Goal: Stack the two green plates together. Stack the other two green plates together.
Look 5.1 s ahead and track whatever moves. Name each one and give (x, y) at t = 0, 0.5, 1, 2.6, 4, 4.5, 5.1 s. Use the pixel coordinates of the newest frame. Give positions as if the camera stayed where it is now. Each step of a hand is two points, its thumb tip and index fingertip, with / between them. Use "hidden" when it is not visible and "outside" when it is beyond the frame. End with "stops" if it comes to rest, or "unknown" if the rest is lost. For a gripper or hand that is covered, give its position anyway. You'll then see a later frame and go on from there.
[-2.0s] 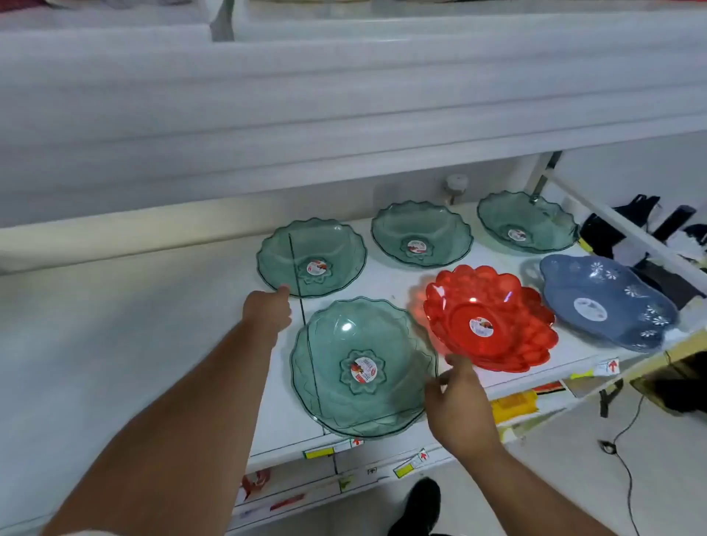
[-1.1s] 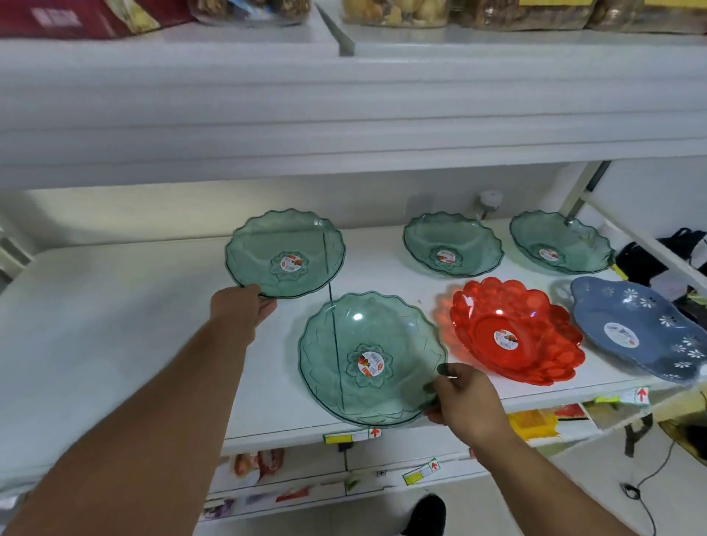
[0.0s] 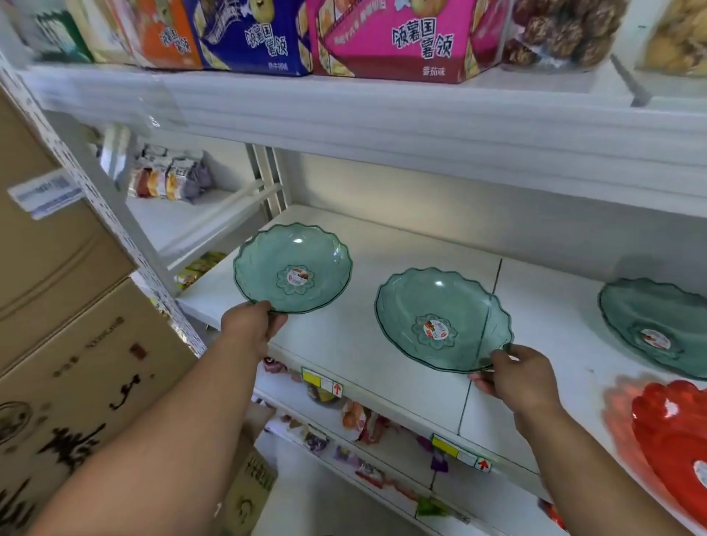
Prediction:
green scalloped plate: (293, 269) (270, 250) (284, 232) (296, 229) (311, 228) stops
green scalloped plate: (443, 319) (407, 297) (387, 278) (336, 214) (312, 225) stops
left hand: (275, 304)/(275, 300) (250, 276)/(253, 273) (258, 252)/(259, 248) (271, 242)/(273, 237) (267, 240)/(262, 235) (304, 251)/(303, 229) (402, 306)/(401, 278)
right hand: (497, 356)/(486, 353) (441, 324)/(436, 320) (401, 302)/(398, 300) (341, 231)/(339, 229) (313, 245)/(311, 252) (324, 254)/(349, 241) (430, 326)/(458, 313)

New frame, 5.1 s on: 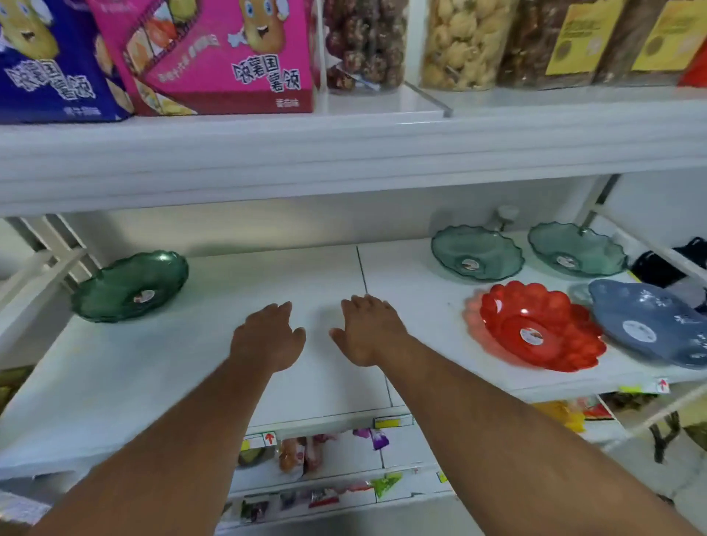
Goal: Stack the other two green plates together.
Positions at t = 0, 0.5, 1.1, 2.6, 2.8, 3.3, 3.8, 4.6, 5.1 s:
green scalloped plate: (476, 253) (476, 253) (476, 253) (476, 253) (476, 253) (474, 254) (482, 252) (448, 259) (435, 304)
green scalloped plate: (577, 249) (577, 249) (577, 249) (577, 249) (577, 249) (577, 249) (563, 251) (546, 247) (511, 262)
left hand: (301, 323)/(286, 298) (377, 330)/(361, 300) (480, 316)/(458, 287) (510, 275)/(481, 264) (501, 273)/(473, 271) (468, 267)/(457, 271) (476, 277)/(477, 271) (439, 290)/(442, 286) (430, 349)/(437, 342)
right hand: (333, 329)/(349, 306) (412, 345)/(432, 325) (523, 330)/(536, 304) (598, 270)/(606, 267) (609, 265)/(615, 269) (633, 259)/(632, 263) (614, 261)/(610, 255) (601, 262)/(594, 260) (580, 274)/(577, 271)

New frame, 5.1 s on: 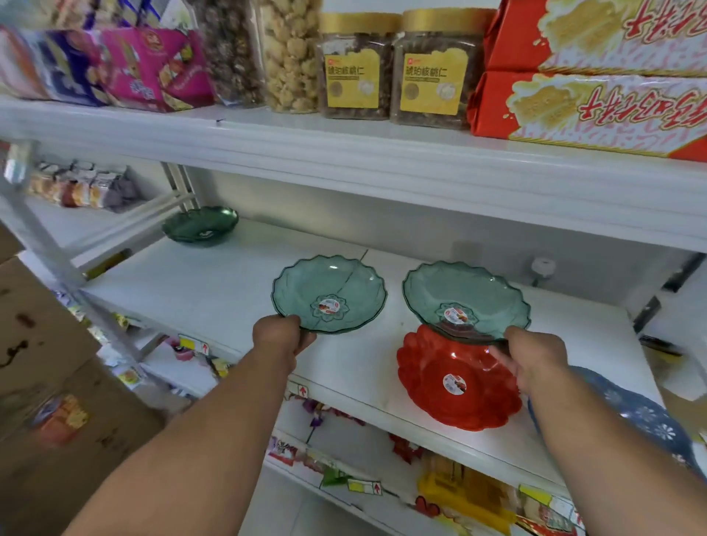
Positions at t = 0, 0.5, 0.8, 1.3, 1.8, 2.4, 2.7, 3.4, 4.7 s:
green scalloped plate: (329, 294) (247, 315) (213, 302) (203, 279) (225, 260) (248, 249) (257, 246) (268, 242) (271, 244)
green scalloped plate: (465, 302) (387, 296) (353, 290) (333, 281) (337, 270) (337, 267) (331, 265) (328, 262) (273, 241)
left hand: (300, 323)/(305, 320) (211, 354)/(216, 351) (179, 334)/(183, 330) (172, 303)/(171, 298) (197, 281)/(195, 277) (216, 260)/(218, 257) (224, 255)/(227, 252) (239, 252)/(240, 251) (231, 250)/(239, 244)
right hand: (503, 332)/(506, 330) (422, 326)/(422, 327) (373, 318)/(372, 318) (345, 306)/(341, 303) (346, 292)/(344, 289) (336, 289)/(336, 288) (326, 288)/(326, 286) (322, 284)/(322, 284) (275, 252)/(273, 247)

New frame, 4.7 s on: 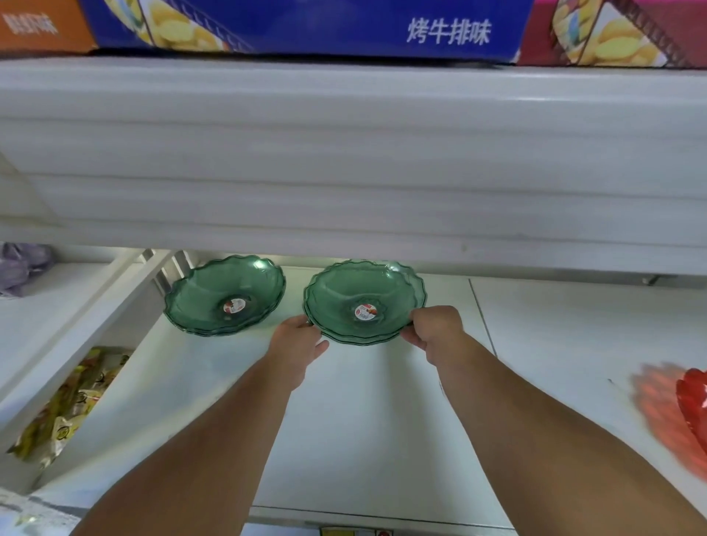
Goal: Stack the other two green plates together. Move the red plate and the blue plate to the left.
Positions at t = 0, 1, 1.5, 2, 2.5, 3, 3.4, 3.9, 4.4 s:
left hand: (321, 334)/(324, 319) (319, 336)/(311, 316) (403, 351)/(387, 315) (545, 371)/(515, 328) outside/(676, 367) outside outside outside outside
right hand: (409, 325)/(406, 318) (420, 335)/(421, 341) (449, 350)/(465, 329) (587, 379)/(587, 340) outside outside outside outside outside

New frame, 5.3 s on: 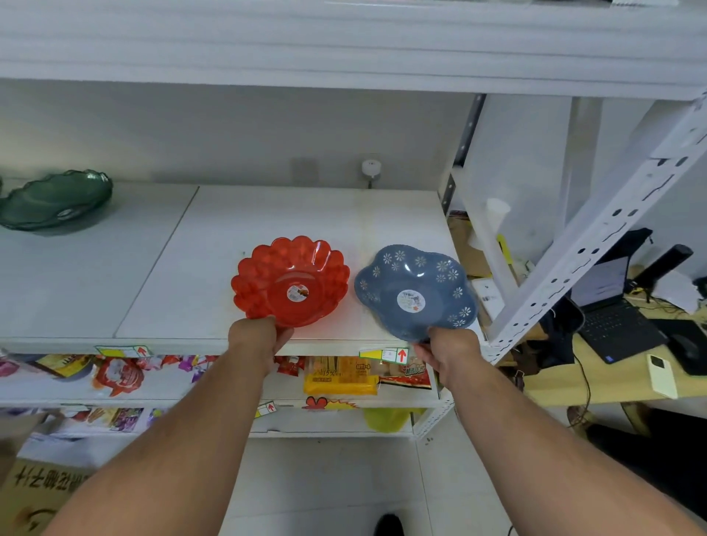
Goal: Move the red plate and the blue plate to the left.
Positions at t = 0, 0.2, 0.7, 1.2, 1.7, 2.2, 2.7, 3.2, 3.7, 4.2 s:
red scalloped plate: (291, 282) (282, 282) (186, 306) outside outside outside outside outside outside outside
blue flower-patterned plate: (414, 292) (409, 282) (343, 274) (214, 288) (106, 297) (64, 277) (36, 275) (1, 277) outside outside
left hand: (276, 323)/(278, 319) (271, 324)/(270, 320) (177, 358)/(181, 355) outside outside outside outside outside outside outside
right hand: (427, 334)/(426, 325) (421, 322)/(423, 320) (363, 308)/(368, 309) (224, 333)/(228, 339) (106, 342)/(104, 344) (59, 305)/(58, 314) (24, 303)/(16, 312) outside outside outside

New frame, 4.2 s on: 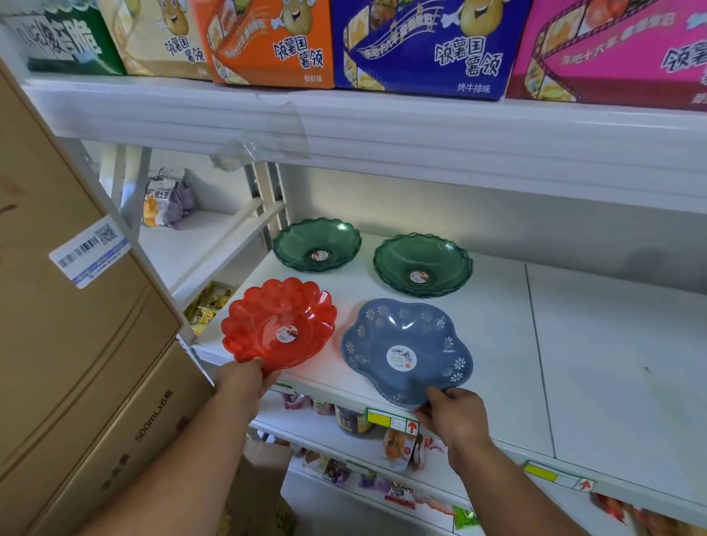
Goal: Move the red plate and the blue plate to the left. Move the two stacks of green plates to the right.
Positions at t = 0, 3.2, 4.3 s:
left hand: (254, 365)/(262, 362) (290, 252)/(289, 254) (297, 262)/(298, 260)
right hand: (424, 394)/(422, 408) (442, 280)/(441, 287) (441, 284)/(440, 286)

